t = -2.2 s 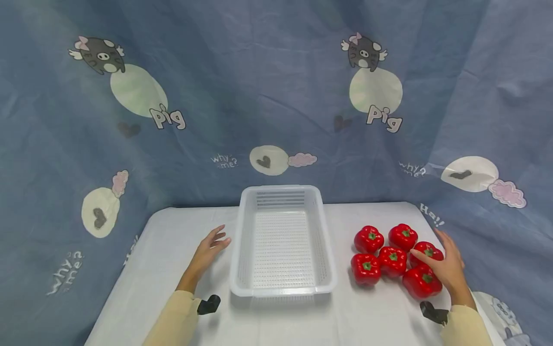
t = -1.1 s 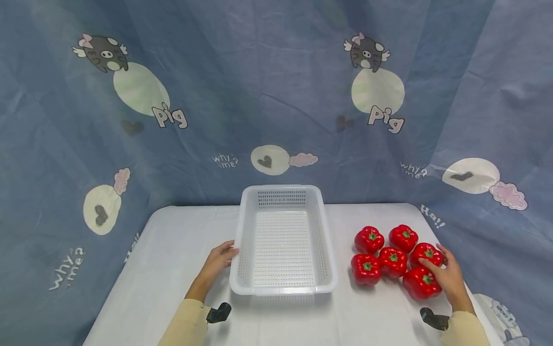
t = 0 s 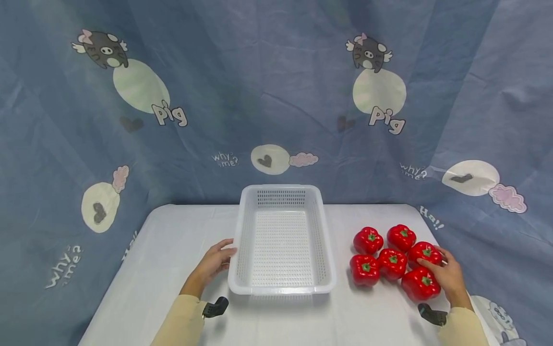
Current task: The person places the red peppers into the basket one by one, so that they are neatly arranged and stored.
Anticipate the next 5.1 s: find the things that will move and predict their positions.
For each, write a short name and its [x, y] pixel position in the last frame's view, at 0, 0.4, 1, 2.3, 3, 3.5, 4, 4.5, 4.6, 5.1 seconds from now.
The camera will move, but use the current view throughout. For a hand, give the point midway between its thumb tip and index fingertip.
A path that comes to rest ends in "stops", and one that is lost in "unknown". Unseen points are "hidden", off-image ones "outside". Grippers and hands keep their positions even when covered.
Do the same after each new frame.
red bell pepper: [426, 256] [427, 252] [431, 248] [410, 223] [370, 210] [354, 207] [340, 200] [325, 198] [321, 198] [309, 199]
right hand: [419, 251] [423, 247] [428, 244] [405, 218] [364, 206] [350, 202] [336, 196] [320, 194] [317, 195] [305, 195]

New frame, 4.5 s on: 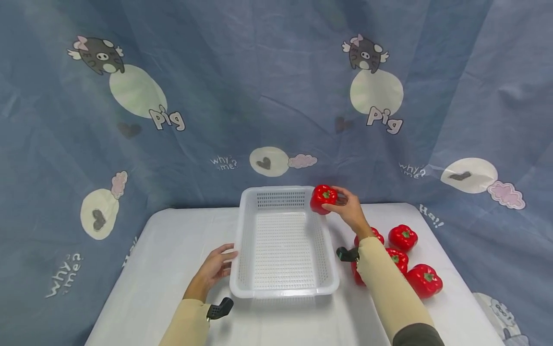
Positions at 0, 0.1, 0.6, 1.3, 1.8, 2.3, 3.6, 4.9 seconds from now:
red bell pepper: [324, 199] [320, 199] [309, 201] [288, 201] [275, 206] [268, 209] [262, 209] [262, 210]
right hand: [320, 195] [316, 196] [305, 196] [283, 197] [269, 201] [264, 205] [259, 204] [288, 204]

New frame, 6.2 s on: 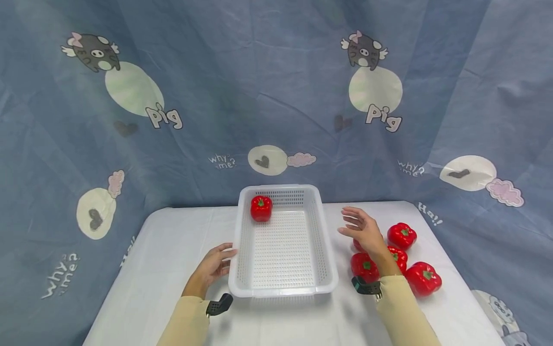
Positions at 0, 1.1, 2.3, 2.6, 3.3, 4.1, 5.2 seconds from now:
red bell pepper: [423, 279] [423, 279] [423, 279] [423, 279] [421, 279] [431, 273] [424, 251]
right hand: [333, 217] [388, 230] [413, 258] [409, 262] [409, 268] [423, 262] [417, 242]

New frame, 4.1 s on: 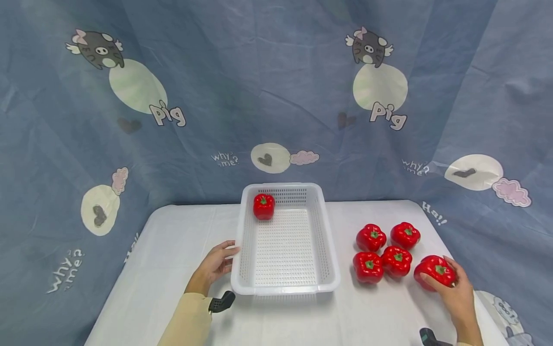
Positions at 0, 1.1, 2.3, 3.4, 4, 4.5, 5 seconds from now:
red bell pepper: [435, 273] [429, 251] [396, 233] [358, 220] [335, 217] [321, 214] [305, 212]
right hand: [426, 262] [421, 242] [385, 224] [347, 212] [324, 209] [311, 208] [296, 206]

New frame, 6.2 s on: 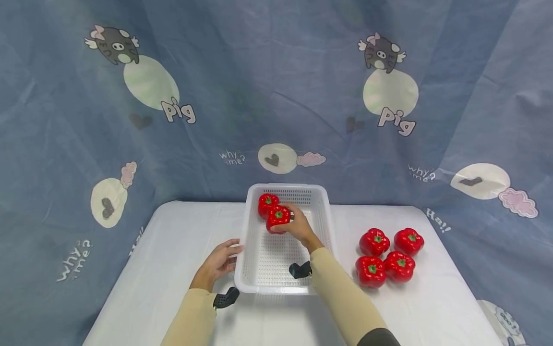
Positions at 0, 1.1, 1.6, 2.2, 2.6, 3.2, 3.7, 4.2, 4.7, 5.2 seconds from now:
red bell pepper: [278, 219] [266, 227] stops
right hand: [268, 214] [257, 222] [255, 221] [257, 220] [261, 221] [272, 215] [288, 218] [308, 223] [329, 223] [360, 226]

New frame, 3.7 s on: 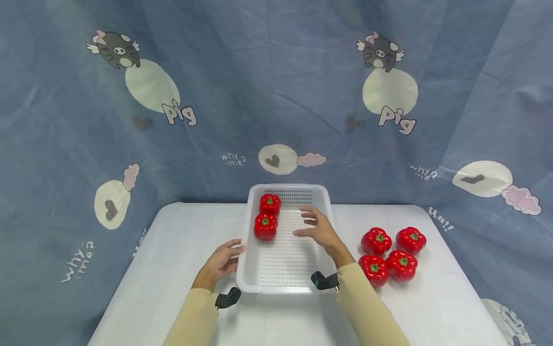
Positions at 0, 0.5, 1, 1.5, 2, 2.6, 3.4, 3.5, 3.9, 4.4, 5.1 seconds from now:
red bell pepper: [401, 265] [401, 265] [401, 265] [401, 265] [401, 265] [401, 265] [403, 265] [403, 265] [405, 262] [405, 250] [377, 236]
right hand: [289, 219] [310, 224] [331, 224] [362, 226] [387, 239] [397, 252] [395, 260] [395, 259] [399, 255] [400, 244] [371, 231]

